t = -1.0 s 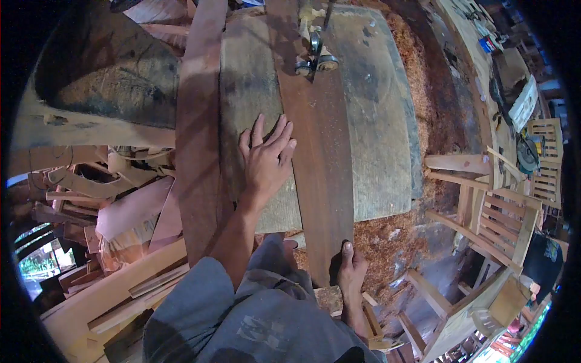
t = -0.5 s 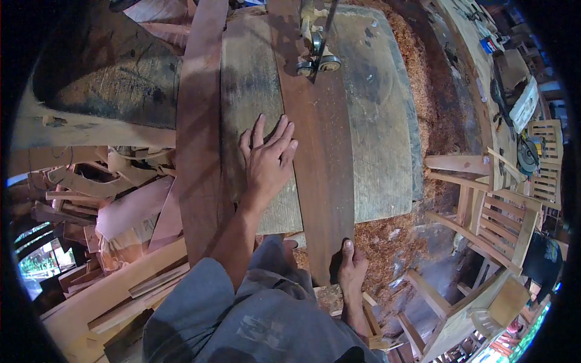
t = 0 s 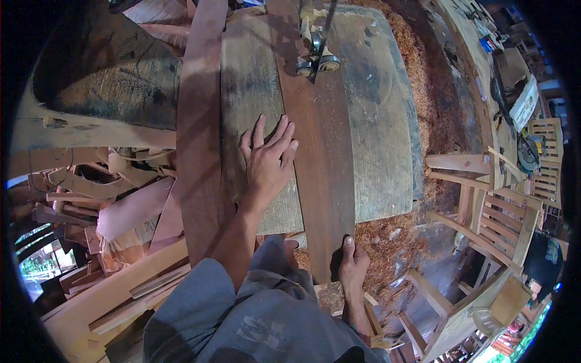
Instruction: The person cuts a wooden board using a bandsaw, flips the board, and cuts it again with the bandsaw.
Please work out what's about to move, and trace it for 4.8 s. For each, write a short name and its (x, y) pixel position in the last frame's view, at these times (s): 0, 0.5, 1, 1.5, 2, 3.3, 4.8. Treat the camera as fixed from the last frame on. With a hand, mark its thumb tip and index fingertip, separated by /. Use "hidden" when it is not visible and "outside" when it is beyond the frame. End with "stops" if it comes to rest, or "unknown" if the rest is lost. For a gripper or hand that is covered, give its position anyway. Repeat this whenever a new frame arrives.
long reddish-brown wooden board: (322, 141) (322, 137) (321, 132) (321, 128) (321, 125) (328, 166) (323, 145)
left hand: (294, 145)/(291, 126) (294, 144)/(291, 125) (294, 144)/(290, 125) (295, 144)/(291, 124) (295, 143)/(291, 124) (322, 283)/(309, 247) (315, 269)/(304, 232)
right hand: (349, 238)/(343, 254) (349, 234)/(343, 253) (347, 229)/(343, 249) (348, 227)/(343, 245) (347, 221)/(342, 238) (348, 268)/(356, 250) (347, 261)/(356, 245)

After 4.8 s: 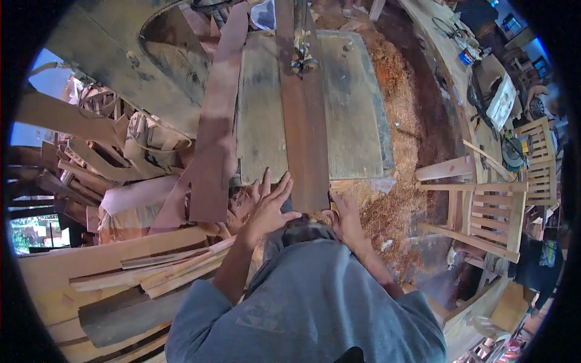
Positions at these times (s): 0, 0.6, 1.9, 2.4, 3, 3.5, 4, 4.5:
long reddish-brown wooden board: (304, 111) (304, 105) (303, 99) (302, 96) (304, 93) (303, 92) stops
left hand: (298, 217)/(289, 180) (298, 212)/(289, 176) (296, 203)/(289, 167) (295, 200)/(289, 164) (296, 197)/(289, 161) (295, 194)/(288, 159) (294, 190)/(288, 155) (294, 188)/(288, 152)
right hand: (326, 212)/(332, 192) (326, 207)/(331, 188) (326, 199)/(330, 180) (327, 195)/(329, 177) (328, 193)/(330, 174) (326, 189)/(329, 170) (325, 187)/(329, 168) (326, 183)/(329, 165)

